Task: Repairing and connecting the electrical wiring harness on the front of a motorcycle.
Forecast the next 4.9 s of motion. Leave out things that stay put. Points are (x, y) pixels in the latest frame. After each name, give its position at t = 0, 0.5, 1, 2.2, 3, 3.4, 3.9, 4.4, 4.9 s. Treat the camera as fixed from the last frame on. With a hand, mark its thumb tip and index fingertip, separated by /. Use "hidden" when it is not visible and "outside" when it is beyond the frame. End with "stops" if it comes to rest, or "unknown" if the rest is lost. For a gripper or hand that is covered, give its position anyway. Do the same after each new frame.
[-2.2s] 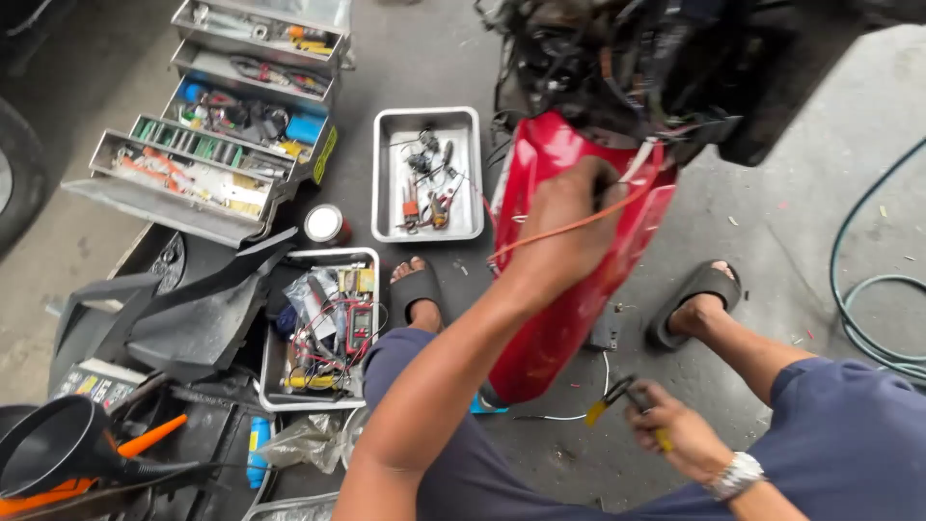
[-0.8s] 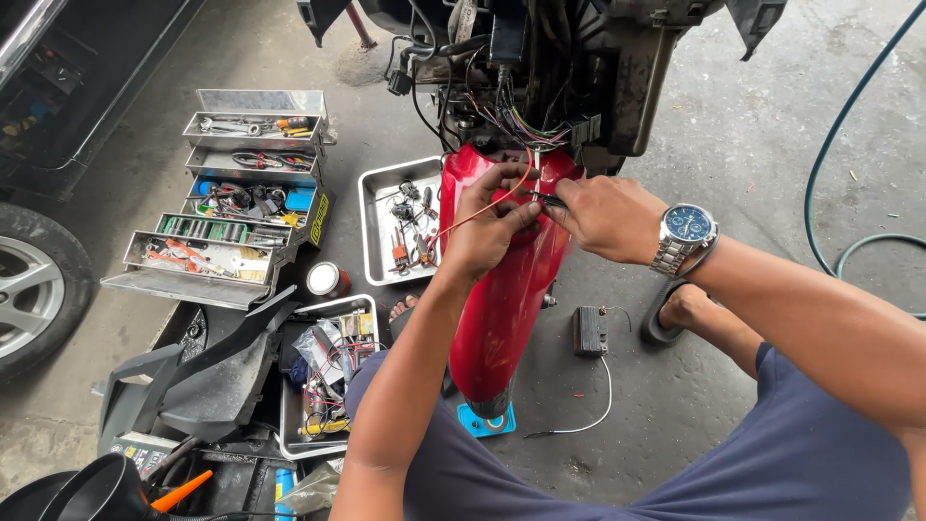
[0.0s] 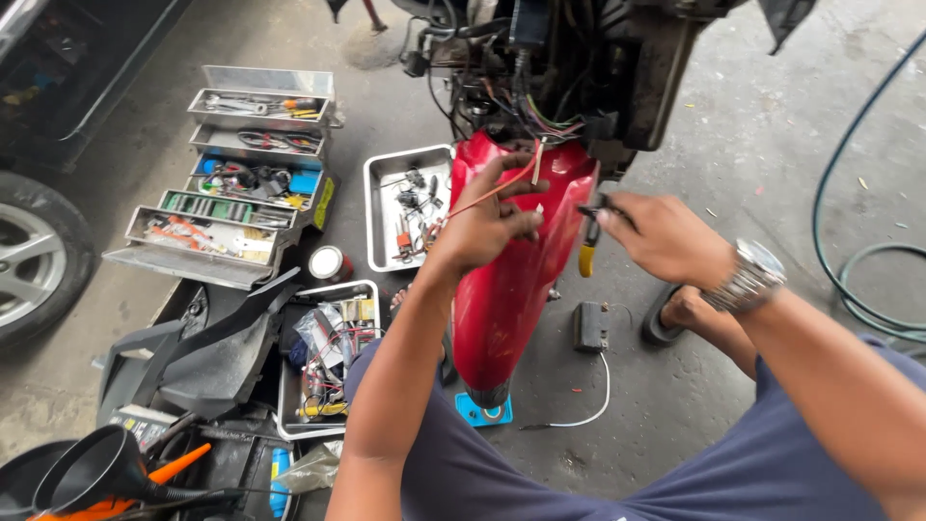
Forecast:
yellow-handled wire stripper pliers: (593, 229) (665, 351) (654, 368) (654, 391) (690, 254) (659, 172) (615, 88) (648, 111) (725, 127)
loose white test wire: (603, 407) (603, 407) (603, 407) (397, 477) hidden hidden hidden hidden hidden
white wire pair in black sleeve: (538, 159) (538, 159) (538, 159) (538, 159) (538, 159) (560, 146) (589, 128) (622, 107) (703, 104)
thin orange wire: (495, 191) (495, 191) (495, 191) (495, 191) (495, 191) (547, 158) (535, 133) hidden hidden
left hand: (538, 223)/(528, 159) (328, 322)/(321, 304) (401, 434)/(404, 435) outside (558, 219)/(556, 197) (563, 158)/(558, 150) (550, 141)/(550, 140) (577, 148)/(579, 129) (670, 105)/(677, 102)
right hand: (605, 218)/(614, 226) (672, 331)/(650, 332) (661, 350)/(643, 350) (658, 373)/(639, 370) (678, 241)/(651, 258) (634, 188)/(626, 179) (590, 99)/(590, 115) (627, 68)/(613, 89) (716, 104)/(667, 124)

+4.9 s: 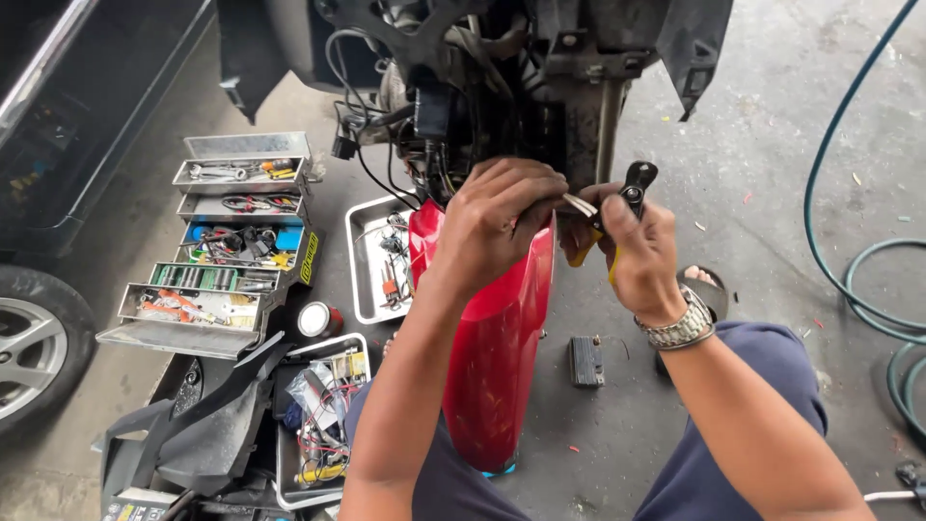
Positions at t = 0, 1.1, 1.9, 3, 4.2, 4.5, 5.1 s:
yellow-handled wire stripper pliers: (622, 210) (610, 193) (605, 201) (599, 194) (602, 190) (603, 193) (637, 195)
white wire pair in black sleeve: (579, 205) (607, 171) (604, 175) (609, 167) (608, 168) (606, 166) (570, 206)
left hand: (560, 195)/(566, 192) (590, 175)/(588, 171) (589, 183)/(590, 173) (586, 180)/(586, 175) (586, 178)/(589, 163) (593, 177)/(592, 167) (570, 202)/(567, 175)
right hand: (606, 191)/(568, 207) (604, 212)/(588, 207) (594, 203)/(586, 202) (589, 206)/(586, 195) (585, 197)/(590, 198) (591, 203)/(594, 204) (613, 197)/(620, 209)

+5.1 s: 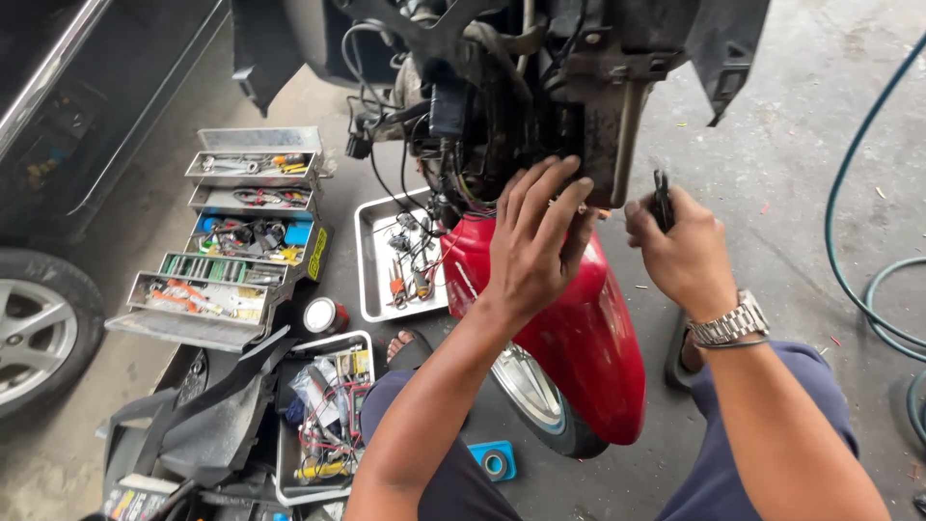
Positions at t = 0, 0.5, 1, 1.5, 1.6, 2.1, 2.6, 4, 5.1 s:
yellow-handled wire stripper pliers: (661, 203) (648, 272) (608, 472) (576, 472) stops
wiring harness with black connector: (477, 200) (477, 200) (477, 200) (477, 200) (477, 200) (502, 248) (507, 250) (512, 249) (499, 255)
white wire pair in black sleeve: (590, 211) (515, 229) (515, 229) (515, 229) (515, 229) (495, 233) (410, 221) stops
thin orange wire: hidden (431, 260) hidden hidden hidden (428, 247) (427, 230) (439, 245) (435, 253)
left hand: (590, 207)/(589, 178) (574, 320)/(546, 335) (448, 235)/(436, 219) (449, 218)/(450, 216) (452, 219)/(455, 212) (425, 220)/(429, 216) (434, 237)/(425, 202) (463, 210)/(463, 207) (465, 230)/(464, 225)
right hand: (633, 203)/(638, 216) (641, 274)/(672, 294) (664, 373)/(658, 347) (705, 316)/(708, 322) (659, 281)/(664, 271) (541, 205)/(529, 188) (511, 212)/(504, 202) (526, 256)/(508, 224) (497, 274)/(486, 230)

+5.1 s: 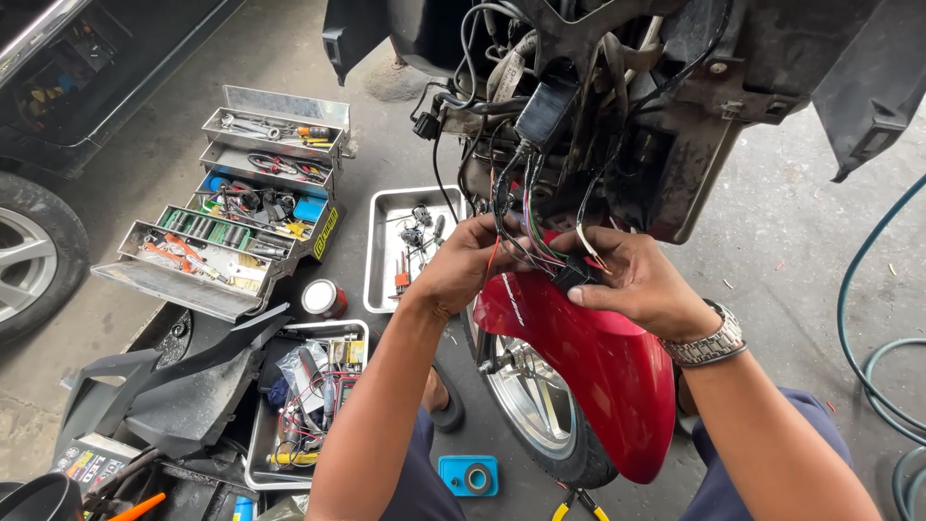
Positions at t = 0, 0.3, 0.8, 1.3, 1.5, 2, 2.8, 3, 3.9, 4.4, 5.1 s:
wiring harness with black connector: (576, 276) (582, 284) (573, 278) (574, 281) (573, 285) (567, 285) (568, 287) (579, 282) (589, 277) (595, 277) (579, 268)
thin orange wire: (492, 260) (495, 260) (493, 256) (495, 256) (495, 256) (503, 261) (498, 271) (500, 270) (495, 265) (502, 262) (508, 272)
left hand: (529, 243)/(527, 236) (545, 255)/(538, 235) (537, 248)/(533, 230) (547, 243)/(548, 230) (546, 240)/(546, 223) (551, 246)/(547, 218) (528, 270)/(521, 251) (534, 271)/(521, 256) (507, 229)/(503, 231) (514, 233)/(479, 225) (535, 262)/(524, 263)
right hand: (564, 295)/(555, 247) (572, 251)/(563, 253) (545, 241)/(544, 243) (539, 242)/(545, 242) (530, 249)/(544, 249) (529, 246)/(551, 253) (550, 245)/(552, 251) (555, 246)/(560, 250) (600, 274)/(583, 252) (600, 264)/(574, 246) (599, 261)/(569, 239)

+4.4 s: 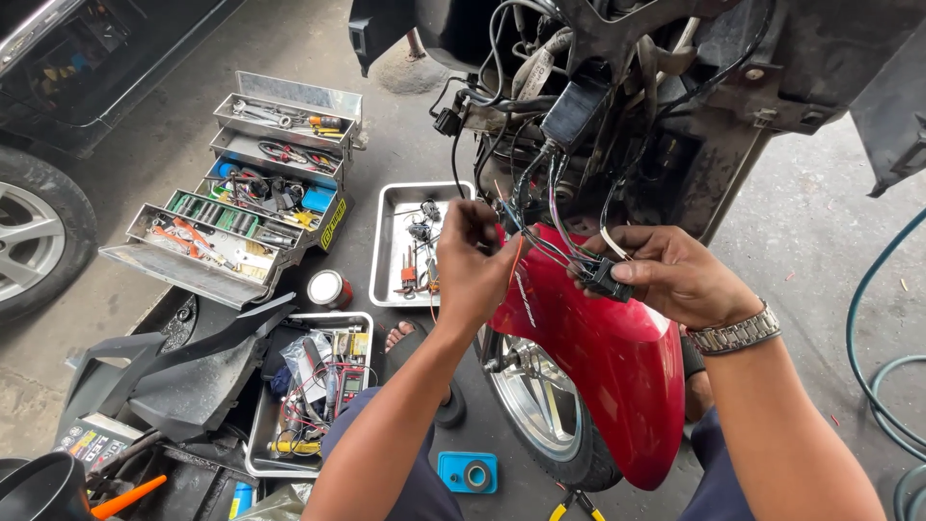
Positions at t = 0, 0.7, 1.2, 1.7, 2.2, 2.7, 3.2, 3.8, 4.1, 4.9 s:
wiring harness with black connector: (609, 279) (592, 270) stops
white wire pair in black sleeve: (612, 243) (612, 243) (612, 243) (612, 243) (612, 243) (612, 243) (587, 243) (554, 217) stops
left hand: (529, 232)/(494, 222) (551, 263)/(539, 263) (536, 251)/(528, 241) (492, 215)/(486, 209) (503, 203)/(489, 175) (522, 218)/(516, 207) (523, 237)/(520, 219) (531, 232)/(523, 220) (543, 217)/(530, 202) (512, 210)/(499, 177)
right hand: (616, 267)/(589, 247) (615, 264)/(584, 241) (618, 264)/(582, 244) (612, 266)/(585, 245) (607, 275)/(588, 248) (639, 213)/(594, 227) (583, 223)/(579, 216) (565, 220)/(569, 219) (557, 216)/(565, 211) (553, 217)/(559, 212)

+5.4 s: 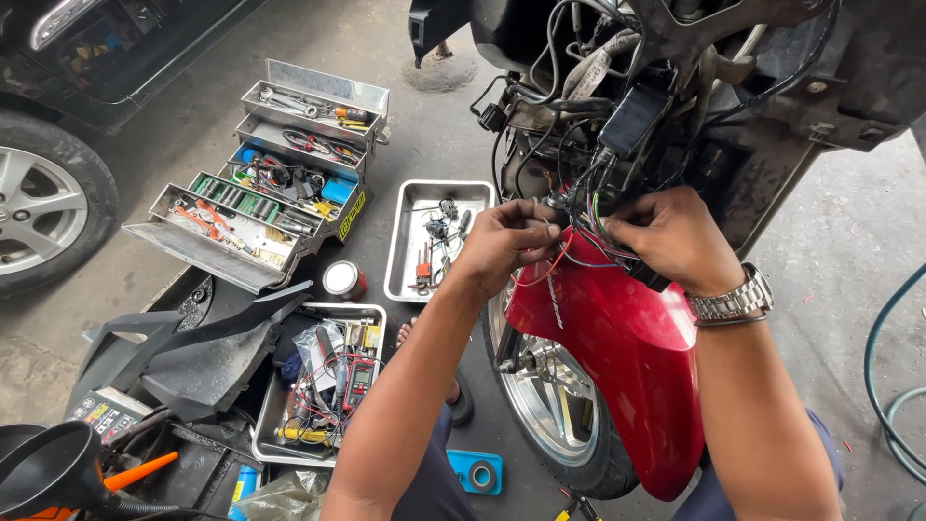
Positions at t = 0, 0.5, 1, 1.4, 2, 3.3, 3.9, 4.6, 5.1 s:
wiring harness with black connector: (642, 272) (639, 271) (633, 253) (596, 220) (589, 214) (582, 204) (585, 201) (614, 209) (614, 210)
white wire pair in black sleeve: (605, 220) (604, 219) hidden hidden hidden hidden hidden (577, 231) (582, 229)
thin orange wire: (556, 260) (563, 250) (564, 256) hidden hidden (543, 275) hidden hidden hidden
left hand: (557, 230)/(550, 217) (577, 226)/(572, 218) (575, 219)/(567, 213) (569, 216)/(565, 209) (566, 221)/(560, 213) (542, 228)/(557, 226) (547, 219)/(562, 216) (554, 233)/(564, 229) (560, 236)/(564, 232)
right hand: (602, 217)/(606, 218) (598, 220)/(601, 219) (620, 252)/(625, 223) (580, 237)/(573, 234) (587, 231)/(558, 200) (574, 220)/(578, 218) (574, 222)/(578, 219) (589, 237)/(581, 234) (580, 241)/(577, 236)

